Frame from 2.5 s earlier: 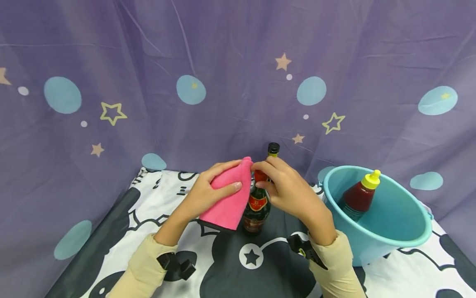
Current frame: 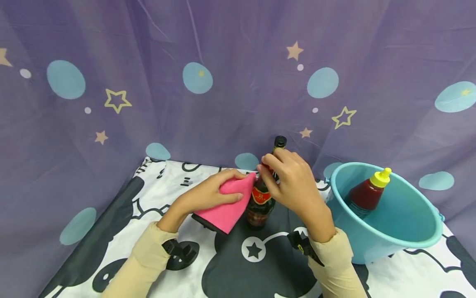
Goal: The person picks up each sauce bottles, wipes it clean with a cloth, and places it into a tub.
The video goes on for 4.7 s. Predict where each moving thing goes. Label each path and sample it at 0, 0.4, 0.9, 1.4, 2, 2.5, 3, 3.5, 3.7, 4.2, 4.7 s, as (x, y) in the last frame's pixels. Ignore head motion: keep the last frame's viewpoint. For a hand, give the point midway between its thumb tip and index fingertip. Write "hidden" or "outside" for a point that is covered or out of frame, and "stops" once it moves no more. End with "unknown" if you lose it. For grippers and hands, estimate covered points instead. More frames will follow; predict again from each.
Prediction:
pink cloth: (227, 205) (224, 206) (225, 205) (224, 218) (224, 215) (223, 195) (237, 197) (241, 199) (241, 199) (237, 200) (237, 200)
left hand: (240, 189) (237, 191) (238, 188) (238, 202) (237, 199) (235, 172) (245, 173) (249, 178) stops

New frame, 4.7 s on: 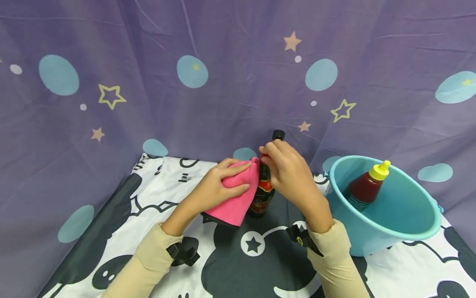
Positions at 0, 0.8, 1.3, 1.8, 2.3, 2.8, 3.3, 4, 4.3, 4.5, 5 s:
pink cloth: (235, 196) (230, 198) (230, 198) (230, 198) (228, 199) (227, 201) (227, 203) (227, 201) (228, 202) stops
left hand: (245, 175) (241, 178) (241, 178) (241, 178) (241, 179) (239, 180) (240, 183) (240, 180) (240, 180) (240, 180) (239, 185)

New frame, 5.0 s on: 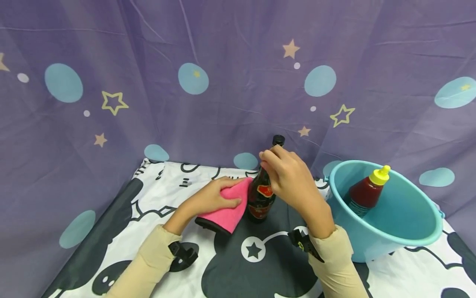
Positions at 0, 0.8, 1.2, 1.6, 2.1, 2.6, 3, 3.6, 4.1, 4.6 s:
pink cloth: (227, 209) (227, 221) (226, 217) (219, 200) (228, 193) (242, 200) stops
left hand: (239, 189) (239, 204) (236, 200) (228, 179) (234, 169) (249, 176) stops

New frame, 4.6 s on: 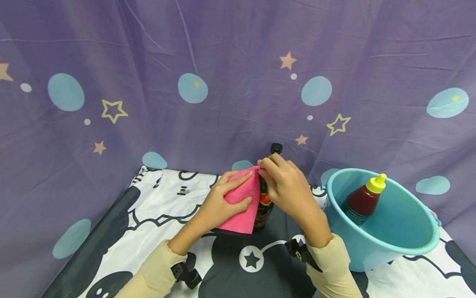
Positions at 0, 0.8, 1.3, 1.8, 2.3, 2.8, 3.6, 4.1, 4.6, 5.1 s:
pink cloth: (240, 204) (237, 206) (236, 207) (233, 208) (229, 211) (227, 214) (226, 227) (217, 207) (229, 202) (238, 202)
left hand: (247, 186) (245, 187) (244, 187) (242, 188) (240, 190) (238, 195) (237, 210) (226, 188) (238, 178) (246, 185)

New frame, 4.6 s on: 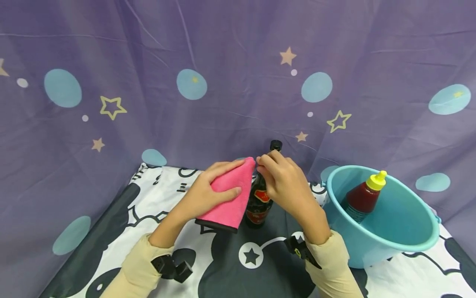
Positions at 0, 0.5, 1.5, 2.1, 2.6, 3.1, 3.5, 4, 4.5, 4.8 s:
pink cloth: (228, 199) (237, 200) (231, 205) (228, 207) (227, 209) (225, 214) (226, 223) (225, 222) (220, 198) (226, 199)
left hand: (237, 175) (245, 182) (239, 190) (237, 190) (235, 193) (235, 199) (235, 209) (234, 207) (228, 180) (236, 179)

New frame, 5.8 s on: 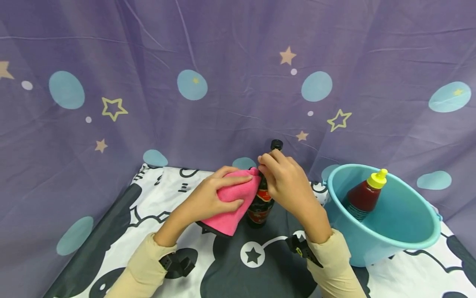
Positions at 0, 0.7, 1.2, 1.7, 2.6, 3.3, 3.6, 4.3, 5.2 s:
pink cloth: (232, 204) (226, 208) (224, 209) (225, 209) (225, 211) (227, 214) (228, 216) (226, 221) (225, 195)
left hand: (241, 190) (236, 195) (234, 194) (235, 193) (236, 193) (237, 197) (238, 200) (236, 206) (233, 177)

